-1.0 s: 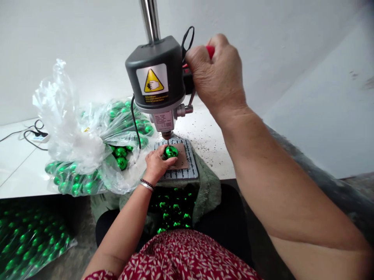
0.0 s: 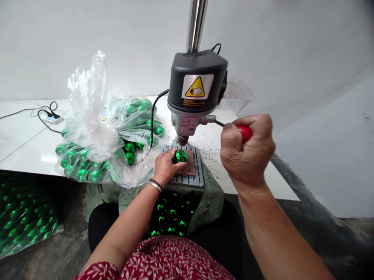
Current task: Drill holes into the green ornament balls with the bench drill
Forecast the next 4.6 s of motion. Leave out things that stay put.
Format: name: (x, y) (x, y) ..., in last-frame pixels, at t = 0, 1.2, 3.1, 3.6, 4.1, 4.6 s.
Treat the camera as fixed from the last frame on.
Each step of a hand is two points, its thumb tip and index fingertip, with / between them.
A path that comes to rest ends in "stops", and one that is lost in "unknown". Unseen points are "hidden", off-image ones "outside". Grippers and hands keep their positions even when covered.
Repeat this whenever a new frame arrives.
drill feed lever with red knob: (243, 134) (252, 92) (246, 73) stops
green ornament ball: (181, 158) (177, 184) (335, 268) stops
left hand: (184, 164)/(179, 151) (177, 196)/(178, 175) (182, 187)/(186, 181) unknown
right hand: (231, 127)/(234, 130) (235, 87)/(240, 96) (318, 207)/(319, 209) unknown

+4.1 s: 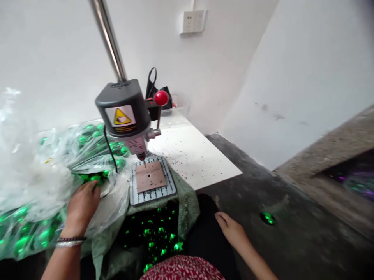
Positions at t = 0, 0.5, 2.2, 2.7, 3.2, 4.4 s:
green ornament ball: hidden (99, 184) (146, 173) (142, 170) (145, 170) (148, 172)
left hand: (98, 185)/(99, 182) (107, 186)/(100, 175) (150, 178)/(146, 164) (147, 172)/(146, 166) (150, 175)/(146, 164) (152, 178)/(148, 166)
right hand: (214, 216)/(213, 216) (199, 222)/(199, 226) (186, 224)/(183, 224) (187, 229)/(184, 231) (189, 234)/(186, 234) (150, 174)/(148, 165)

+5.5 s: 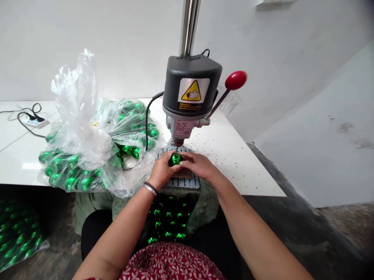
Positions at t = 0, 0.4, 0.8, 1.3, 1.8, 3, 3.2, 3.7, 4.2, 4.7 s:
drill feed lever with red knob: (236, 80) (236, 80) (234, 80) (242, 116) (236, 135) (227, 151) (228, 151) (243, 89) stops
green ornament ball: (175, 159) (176, 160) (176, 160) (176, 161) (176, 160) (176, 160) (176, 160) (172, 176) hidden hidden
left hand: (179, 166)/(176, 152) (180, 167)/(176, 153) (180, 166)/(175, 153) (180, 167)/(176, 154) (180, 166)/(175, 154) (180, 167)/(176, 154) (180, 167)/(175, 154) (176, 187)/(173, 167) (132, 158)/(136, 150) (136, 160)/(134, 150)

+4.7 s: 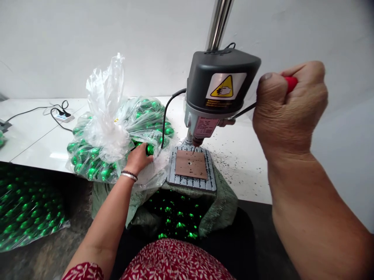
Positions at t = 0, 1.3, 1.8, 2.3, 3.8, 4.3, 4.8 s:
drill feed lever with red knob: (287, 85) (285, 82) (286, 82) (287, 82) (266, 145) (284, 96) (286, 85)
green ornament ball: (149, 149) (181, 156) (186, 156) (190, 157) (191, 158) (189, 159) hidden
left hand: (151, 156)/(149, 147) (184, 161)/(181, 149) (189, 162)/(186, 150) (193, 166)/(192, 152) (195, 168)/(193, 153) (193, 168)/(191, 154) (162, 162)/(163, 154)
right hand: (273, 72)/(265, 84) (269, 68)/(276, 83) (269, 68)/(279, 82) (271, 69)/(280, 82) (250, 136)/(255, 138) (264, 92)/(266, 101) (270, 76)/(265, 85)

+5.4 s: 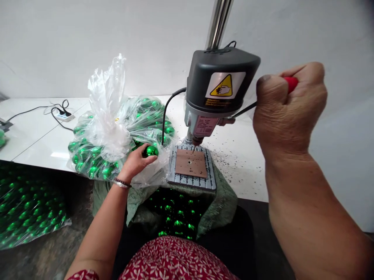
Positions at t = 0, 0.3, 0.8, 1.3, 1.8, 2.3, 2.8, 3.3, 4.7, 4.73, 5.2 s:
drill feed lever with red knob: (287, 85) (287, 85) (286, 84) (278, 68) (278, 67) (278, 70) (288, 103) (277, 131) (287, 86) stops
green ornament ball: (151, 151) (168, 160) (180, 159) (184, 158) (189, 157) (192, 158) (192, 159) (191, 159) (186, 201) (186, 207) hidden
left hand: (155, 157)/(154, 147) (168, 161)/(169, 150) (183, 165)/(178, 152) (187, 163)/(183, 152) (191, 164)/(190, 152) (196, 166)/(193, 151) (195, 167)/(194, 153) (195, 167)/(193, 152) (181, 206)/(188, 186) (180, 204)/(188, 185) (145, 150)/(146, 145)
right hand: (269, 77)/(265, 86) (267, 77)/(269, 86) (266, 76)/(277, 86) (264, 60)/(273, 70) (265, 60)/(274, 70) (263, 63)/(269, 76) (268, 91)/(273, 98) (260, 120)/(265, 127) (273, 77)/(281, 88) (273, 76)/(281, 87) (270, 77)/(269, 87)

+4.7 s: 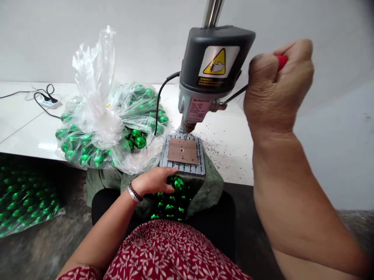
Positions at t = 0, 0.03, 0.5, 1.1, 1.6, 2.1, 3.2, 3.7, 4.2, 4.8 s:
drill feed lever with red knob: (278, 63) (278, 63) (278, 63) (273, 63) (275, 61) (273, 46) (271, 42) (272, 44) (274, 48) (276, 89)
green ornament ball: hidden hidden (141, 140) (143, 137) (167, 145) (176, 144) (179, 141) (181, 142) (183, 145) (184, 146)
left hand: (172, 189)/(180, 171) (172, 187)/(179, 170) (138, 137)/(139, 133) (145, 145)/(146, 131) (172, 150)/(169, 138) (179, 150)/(175, 140) (184, 146)/(181, 135) (184, 148)/(182, 136) (186, 153)/(184, 137) (186, 154)/(184, 138)
right hand: (267, 54)/(273, 65) (267, 53)/(273, 64) (263, 54)/(261, 66) (255, 51)/(257, 65) (264, 50)/(264, 62) (260, 40)/(268, 52) (263, 30)/(265, 44) (262, 35)/(272, 46) (262, 38)/(270, 51) (261, 79)/(260, 90)

